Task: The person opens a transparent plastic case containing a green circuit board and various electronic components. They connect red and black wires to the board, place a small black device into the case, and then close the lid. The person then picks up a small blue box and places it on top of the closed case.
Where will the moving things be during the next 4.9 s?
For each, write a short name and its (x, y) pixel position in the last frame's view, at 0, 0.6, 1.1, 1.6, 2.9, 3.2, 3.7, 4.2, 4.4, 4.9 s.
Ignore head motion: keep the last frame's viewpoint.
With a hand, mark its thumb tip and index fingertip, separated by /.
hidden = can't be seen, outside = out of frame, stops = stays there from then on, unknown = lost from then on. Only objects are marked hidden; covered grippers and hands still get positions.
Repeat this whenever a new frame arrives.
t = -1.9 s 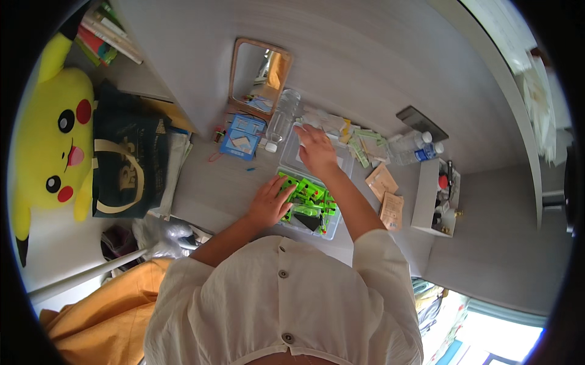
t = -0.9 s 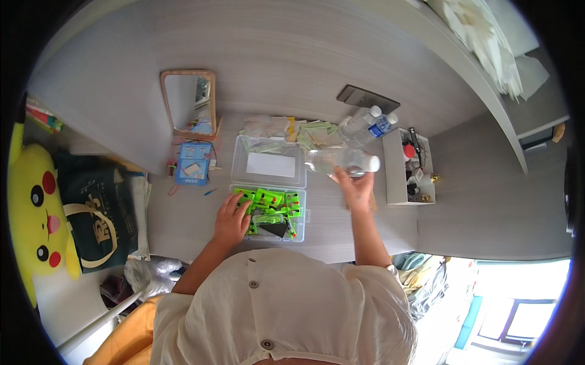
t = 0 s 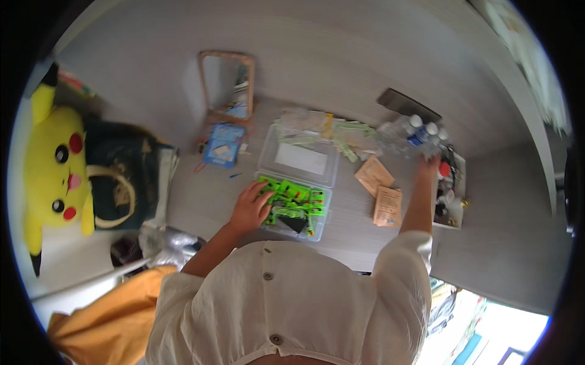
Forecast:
small blue booklet: (224, 145) (230, 144) (219, 175) (189, 190) (187, 200) stops
red wire: hidden hidden hidden (232, 156) hidden (240, 153) (243, 154) (278, 168) (284, 184) hidden
left hand: (267, 206)/(271, 193) (241, 161)/(228, 140) (229, 174)/(230, 167) (180, 185)/(176, 175) (243, 172)/(236, 162) (238, 168)/(234, 155) (241, 167)/(242, 158) (267, 180)/(272, 171) (279, 188)/(282, 180) (280, 203)/(284, 187)
right hand: (419, 154)/(433, 150) (355, 224)/(359, 214) (348, 223)/(348, 215) (346, 229)/(346, 223) (343, 223)/(344, 217) stops

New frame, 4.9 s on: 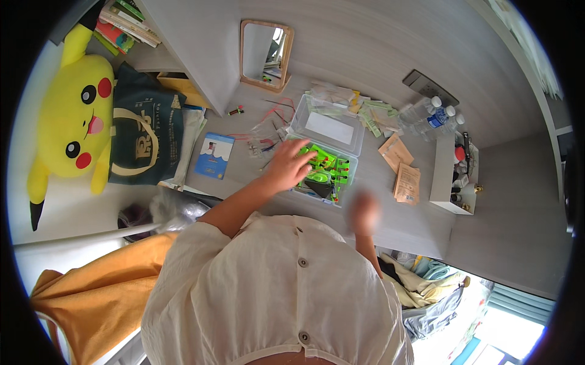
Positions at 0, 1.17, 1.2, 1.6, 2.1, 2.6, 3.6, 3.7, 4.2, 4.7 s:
small clear plastic bag: (261, 136) (279, 135) (290, 140) (319, 168) (315, 159) stops
left hand: (307, 167)/(313, 151) (271, 139)/(273, 138) (278, 143)/(280, 142) (319, 191)/(332, 176) (289, 144)/(294, 136) (237, 136)/(236, 134) (286, 160)/(286, 155) (289, 163)/(290, 158) (307, 176)/(318, 160) (239, 141)/(236, 134)

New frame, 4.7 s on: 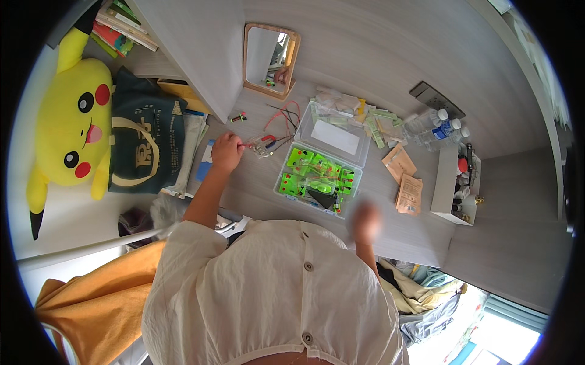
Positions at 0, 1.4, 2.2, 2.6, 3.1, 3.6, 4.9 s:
red and blue horseshoe magnet: (270, 141) (270, 141) (270, 141) (259, 147) (282, 147) hidden (320, 172)
red wire: (245, 144) (314, 196) (314, 196) (314, 196) hidden hidden hidden
small clear bag of metal parts: (261, 150) (254, 148) (300, 181) (297, 187) (297, 187) hidden hidden
left hand: (241, 147)/(239, 141) (261, 153)/(255, 149) (297, 186)/(299, 179) (264, 151)/(263, 141) (281, 149)/(280, 145) (327, 174)/(331, 168) (270, 153)/(267, 151)

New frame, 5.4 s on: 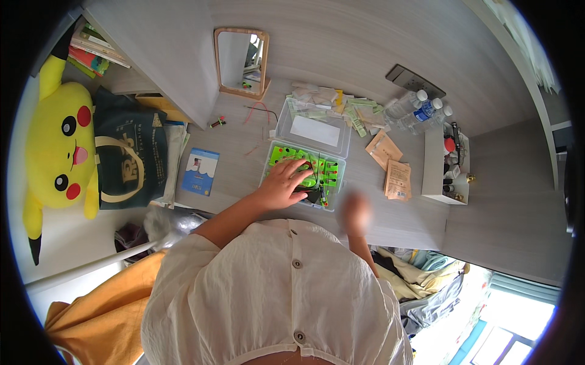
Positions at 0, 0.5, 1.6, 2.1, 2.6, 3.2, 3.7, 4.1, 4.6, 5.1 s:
bunch of red and black wires: (261, 112) (261, 112) (267, 112) (259, 125) (296, 171) (313, 171) (291, 172) (291, 172) hidden hidden
thin red wire: (251, 151) (251, 151) (251, 151) (251, 151) (251, 151) (251, 151) (252, 151) (261, 149) (276, 146) hidden
left hand: (304, 192)/(311, 173) (313, 196)/(325, 187) (262, 113)/(256, 105) (249, 132)/(246, 128) (285, 167)/(283, 160) (313, 189)/(323, 171) (254, 153)/(250, 144) (253, 151)/(249, 150) (278, 149)/(279, 145) (269, 141)/(268, 132)

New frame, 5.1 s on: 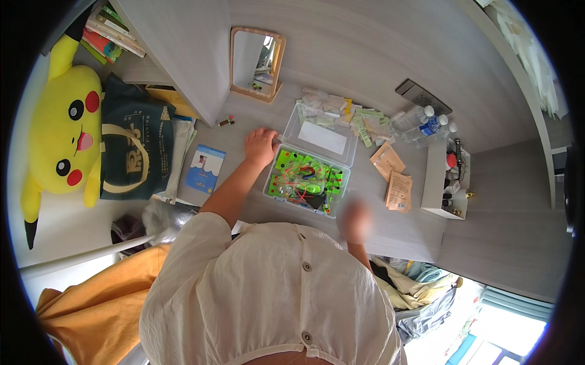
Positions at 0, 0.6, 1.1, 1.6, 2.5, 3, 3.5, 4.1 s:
small blue booklet: (205, 169) (205, 169) (205, 169) (205, 169) (205, 169) (213, 171) (312, 184) (311, 185)
small copper coil with red tip: (226, 121) (226, 121) (226, 121) (235, 137) hidden hidden hidden hidden
left hand: (275, 144)/(274, 135) (290, 155)/(286, 153) (276, 131)/(276, 124) (234, 139)/(236, 132) (251, 155)/(246, 140) (205, 164)/(200, 158) (311, 172)/(318, 162) (305, 197)/(320, 185)
right hand: (356, 208)/(360, 203) (353, 209)/(358, 202) (352, 209)/(357, 202) (351, 208)/(353, 206) (353, 208)/(354, 206) (351, 208)/(353, 205) (350, 208)/(352, 205) (355, 197)/(360, 190)

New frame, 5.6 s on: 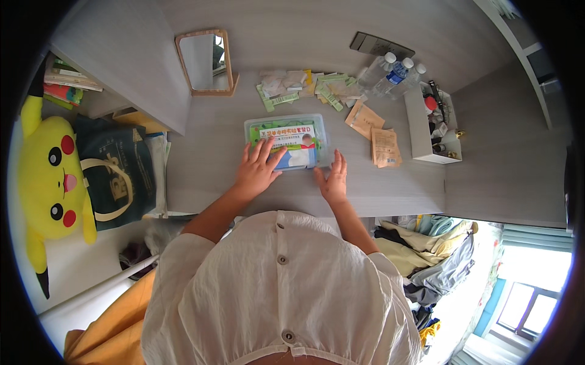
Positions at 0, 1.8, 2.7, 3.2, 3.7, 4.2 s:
transparent plastic case with green circuit parts: (286, 143) (275, 137) (275, 132) (271, 135) (273, 141) (274, 139)
left hand: (278, 173)/(286, 150) (262, 167)/(274, 145) (261, 166)/(272, 140) (257, 169)/(269, 146) stops
right hand: (316, 168)/(338, 151) (305, 159)/(303, 164) (301, 155)/(308, 149) (301, 160)/(311, 146) (299, 163)/(301, 146) (304, 162)/(302, 146)

